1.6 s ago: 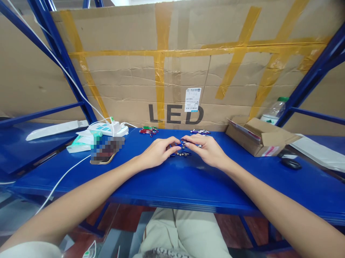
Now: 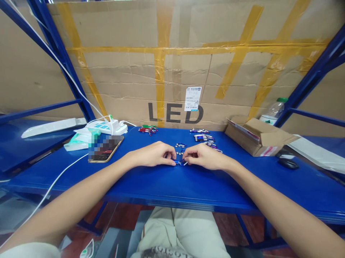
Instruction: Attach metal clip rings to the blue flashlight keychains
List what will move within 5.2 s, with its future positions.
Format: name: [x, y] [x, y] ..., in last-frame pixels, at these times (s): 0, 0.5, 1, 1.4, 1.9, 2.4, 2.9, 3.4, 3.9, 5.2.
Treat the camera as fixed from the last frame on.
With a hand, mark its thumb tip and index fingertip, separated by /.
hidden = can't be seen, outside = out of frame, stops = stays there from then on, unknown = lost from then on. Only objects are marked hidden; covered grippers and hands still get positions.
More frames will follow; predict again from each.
left hand: [177, 165]/[174, 162] [178, 169]/[171, 165] [169, 153]/[167, 151] [168, 152]/[167, 150] [169, 149]/[167, 147] [168, 149]/[167, 147] [169, 150]/[167, 148] [169, 150]/[167, 148] [169, 150]/[168, 148] [172, 152]/[170, 150]
right hand: [187, 160]/[184, 163] [189, 167]/[192, 167] [181, 154]/[175, 152] [180, 156]/[178, 157] [181, 157]/[182, 158] [182, 156]/[178, 154] [182, 155]/[183, 157] [186, 154]/[183, 155] [186, 153]/[184, 155] [187, 156]/[182, 154]

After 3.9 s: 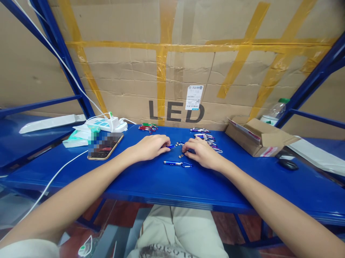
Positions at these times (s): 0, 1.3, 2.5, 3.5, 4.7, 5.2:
left hand: [169, 149]/[168, 147] [172, 150]/[170, 149] [181, 157]/[179, 152] [182, 157]/[178, 153] [179, 150]/[176, 146] [178, 151]/[176, 147]
right hand: [186, 152]/[184, 154] [187, 155]/[182, 153] [184, 148]/[180, 140] [183, 149]/[180, 141] [184, 156]/[179, 149] [184, 150]/[180, 144]

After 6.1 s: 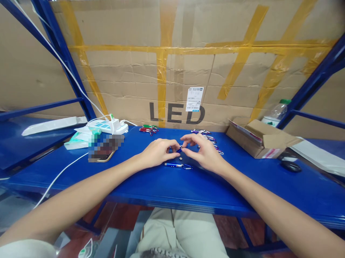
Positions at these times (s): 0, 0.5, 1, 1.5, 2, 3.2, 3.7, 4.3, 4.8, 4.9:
blue flashlight keychain: [177, 149] [177, 147] [175, 141] [175, 146] [176, 147] [175, 145] [176, 145] stops
left hand: [180, 155]/[179, 152] [180, 151]/[180, 149] [175, 145]/[175, 141] [176, 150]/[176, 147] [178, 151]/[182, 148] [176, 147]/[179, 143] [177, 148]/[180, 146] stops
right hand: [183, 148]/[181, 141] [187, 146]/[183, 137] [183, 159]/[177, 150] [184, 148]/[182, 140] [184, 146]/[182, 138] [194, 155]/[190, 155] [188, 156]/[187, 157] [187, 144]/[186, 145] [186, 146]/[184, 148] [186, 146]/[184, 149]

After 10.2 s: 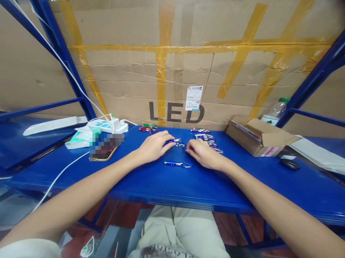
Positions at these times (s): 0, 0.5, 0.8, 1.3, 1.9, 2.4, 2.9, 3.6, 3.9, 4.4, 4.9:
blue flashlight keychain: [170, 141] [170, 141] [170, 141] [170, 140] [169, 138] [169, 138] [174, 142] [175, 146] stops
metal clip ring: hidden hidden [185, 154] [189, 140] [188, 139] [185, 142] [184, 145] stops
left hand: [175, 143]/[175, 141] [174, 142]/[174, 141] [174, 143]/[174, 141] [175, 142]/[174, 143] [174, 140]/[175, 138] [173, 140]/[175, 138] [174, 144]/[176, 141] [177, 149]/[177, 146] [176, 150]/[177, 146] stops
right hand: [188, 149]/[189, 152] [184, 156]/[187, 155] [185, 153]/[189, 156] [190, 139]/[192, 145] [189, 138]/[191, 142] [186, 143]/[189, 146] [185, 145]/[190, 148] [184, 145]/[189, 147] [183, 148]/[187, 147] [184, 150]/[181, 146] [184, 149]/[182, 145]

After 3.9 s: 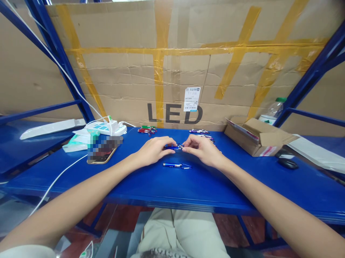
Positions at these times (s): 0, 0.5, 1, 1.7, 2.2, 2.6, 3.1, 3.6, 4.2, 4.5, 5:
metal clip ring: [181, 147] [181, 148] [181, 146] [183, 145] [182, 145] [182, 145] [182, 145] [182, 144] [182, 142] [182, 140] [185, 140]
left hand: [175, 151]/[176, 147] [175, 151]/[178, 148] [177, 150]/[178, 148] [176, 150]/[180, 148] [176, 150]/[179, 147] [176, 150]/[179, 148] [177, 150]/[178, 148] [178, 150]/[178, 147] [177, 145]/[177, 144] stops
right hand: [182, 149]/[185, 148] [182, 151]/[179, 147] [182, 150]/[181, 146] [183, 149]/[183, 145] [183, 148]/[182, 145] [185, 147]/[182, 145] [184, 147]/[182, 145] [184, 146]/[183, 144] [184, 146]/[183, 143] [184, 144]/[181, 143] [188, 139]/[183, 141]

